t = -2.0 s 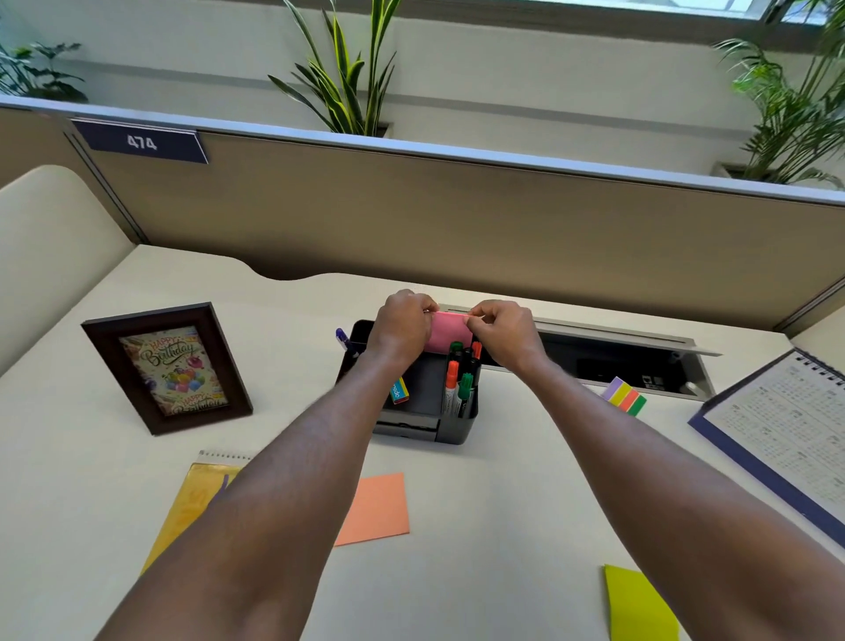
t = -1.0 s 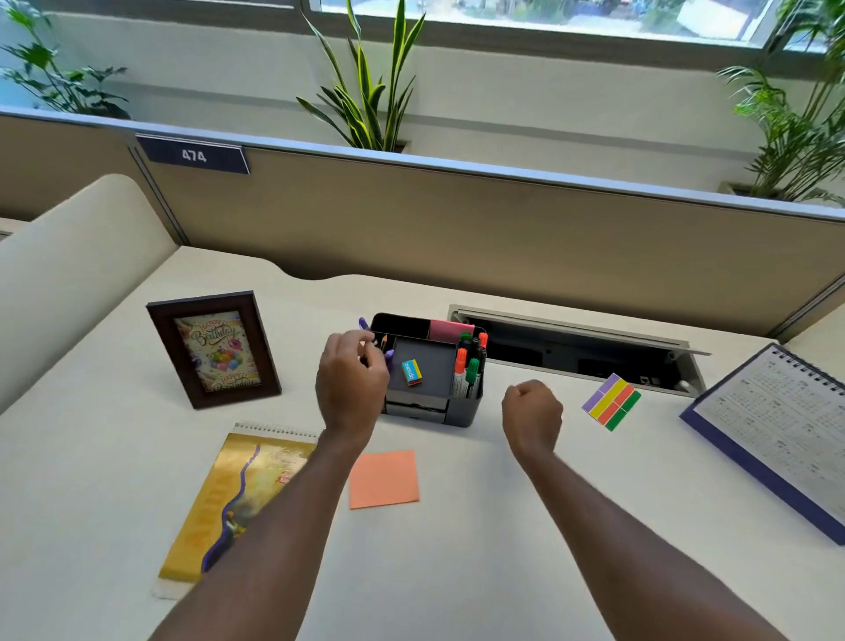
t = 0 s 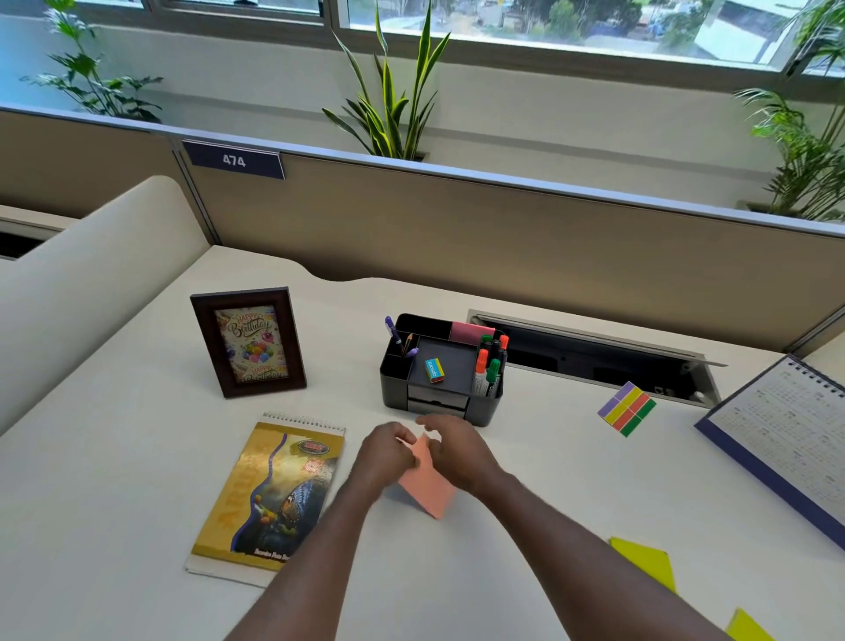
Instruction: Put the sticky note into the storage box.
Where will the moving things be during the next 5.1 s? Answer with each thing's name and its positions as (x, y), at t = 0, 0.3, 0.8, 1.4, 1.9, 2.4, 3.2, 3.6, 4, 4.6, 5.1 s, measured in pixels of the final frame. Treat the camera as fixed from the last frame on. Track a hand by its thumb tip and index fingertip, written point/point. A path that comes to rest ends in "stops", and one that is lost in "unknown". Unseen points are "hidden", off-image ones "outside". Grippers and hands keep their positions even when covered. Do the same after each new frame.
orange sticky note pad: (428, 478) (416, 411) (470, 308) (481, 318) (480, 335) (477, 334) stops
yellow sticky note pad: (646, 563) (646, 563) (646, 563) (646, 563) (646, 563) (646, 563) (654, 581) (648, 583) (614, 506) (480, 349) (435, 303)
left hand: (412, 460)/(414, 442) (409, 394)/(417, 384) (449, 283)/(461, 285) (467, 288)/(476, 291) (464, 312)/(472, 303) (502, 335)/(511, 310) (661, 610)/(614, 541) (632, 592)/(612, 548) (577, 490)/(582, 471) (459, 326)/(459, 320) (419, 289)/(417, 286)
right hand: (432, 435)/(418, 421) (437, 385)/(424, 381) (493, 290)/(486, 288) (505, 304)/(498, 304) (507, 324)/(502, 318) (527, 362)/(535, 340) (653, 572)/(644, 525) (655, 584)/(644, 550) (628, 504)/(618, 499) (504, 340)/(493, 331) (455, 293)/(451, 292)

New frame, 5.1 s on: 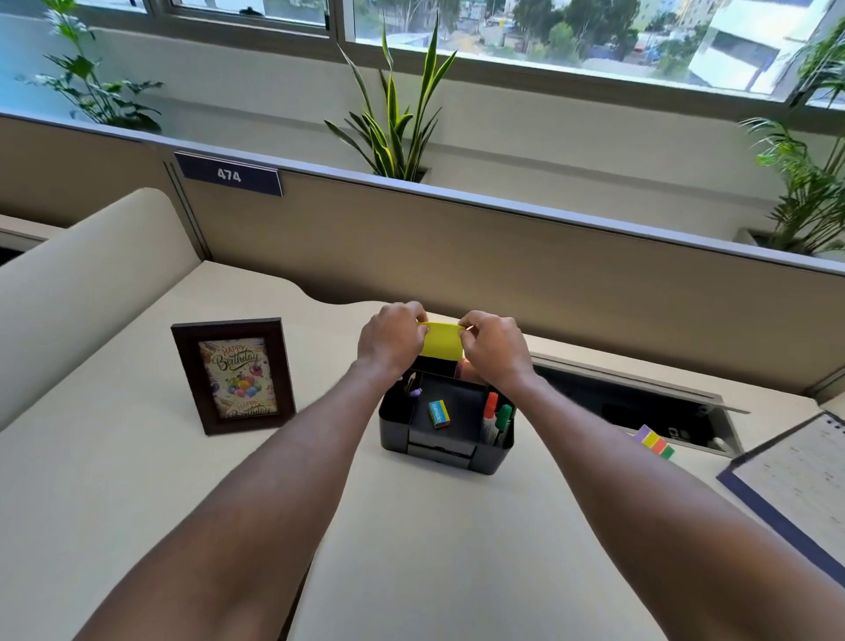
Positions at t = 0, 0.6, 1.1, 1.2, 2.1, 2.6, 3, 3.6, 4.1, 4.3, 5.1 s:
yellow sticky note pad: (442, 341) (433, 352) (436, 362) hidden hidden hidden hidden hidden hidden hidden hidden
yellow sticky note pad: outside outside outside outside outside outside outside (621, 589) (492, 368) (450, 335) (433, 362)
left hand: (425, 324)/(423, 320) (412, 332)/(416, 330) (419, 340)/(418, 323) (421, 336)/(418, 316) (696, 579)/(700, 539) outside outside (594, 538)/(590, 523) (468, 334)/(467, 328) (430, 310)/(428, 307) (413, 343)/(415, 333)
right hand: (463, 330)/(459, 327) (451, 337)/(447, 344) (456, 347)/(459, 341) (456, 343)/(461, 334) (714, 561)/(722, 548) outside outside (643, 568)/(644, 580) (522, 350)/(514, 337) (480, 319)/(473, 313) (457, 350)/(451, 346)

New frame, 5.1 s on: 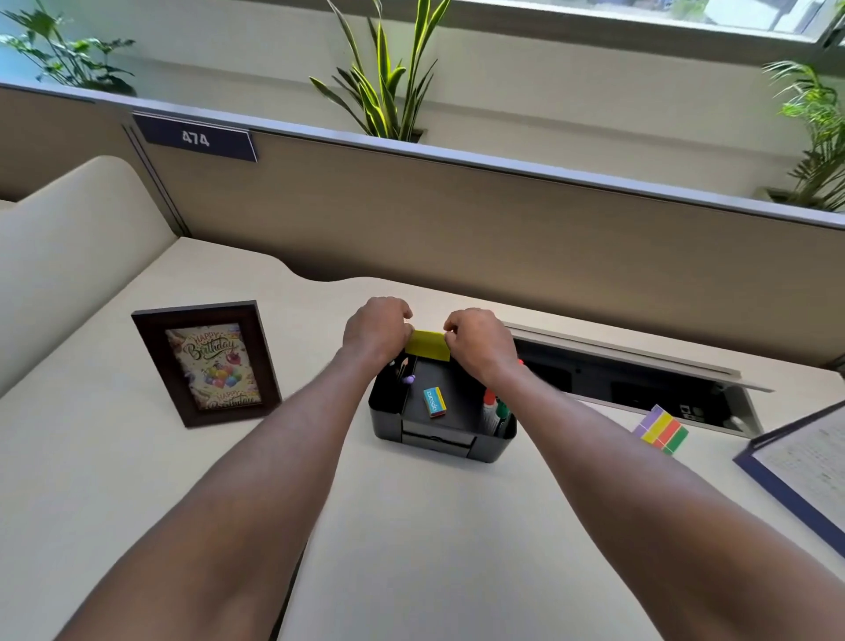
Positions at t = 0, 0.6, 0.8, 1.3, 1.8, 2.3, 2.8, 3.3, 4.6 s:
multicolored sticky flag pack: (661, 431) (661, 431) (661, 431) (663, 438) (638, 445) (621, 492) (603, 510) (523, 430) (441, 342)
left hand: (406, 325)/(408, 312) (567, 365)/(569, 329) (617, 403)/(619, 363) (646, 452)/(648, 424) (639, 476)/(633, 476) (628, 509)/(610, 504) (608, 504)/(607, 524) (523, 434)/(524, 439) (427, 319)/(433, 315)
right hand: (454, 331)/(448, 326) (574, 368)/(583, 360) (621, 414)/(632, 400) (670, 454)/(677, 444) (650, 473)/(651, 487) (640, 530)/(647, 536) (607, 532)/(606, 535) (539, 438)/(536, 451) (457, 337)/(451, 331)

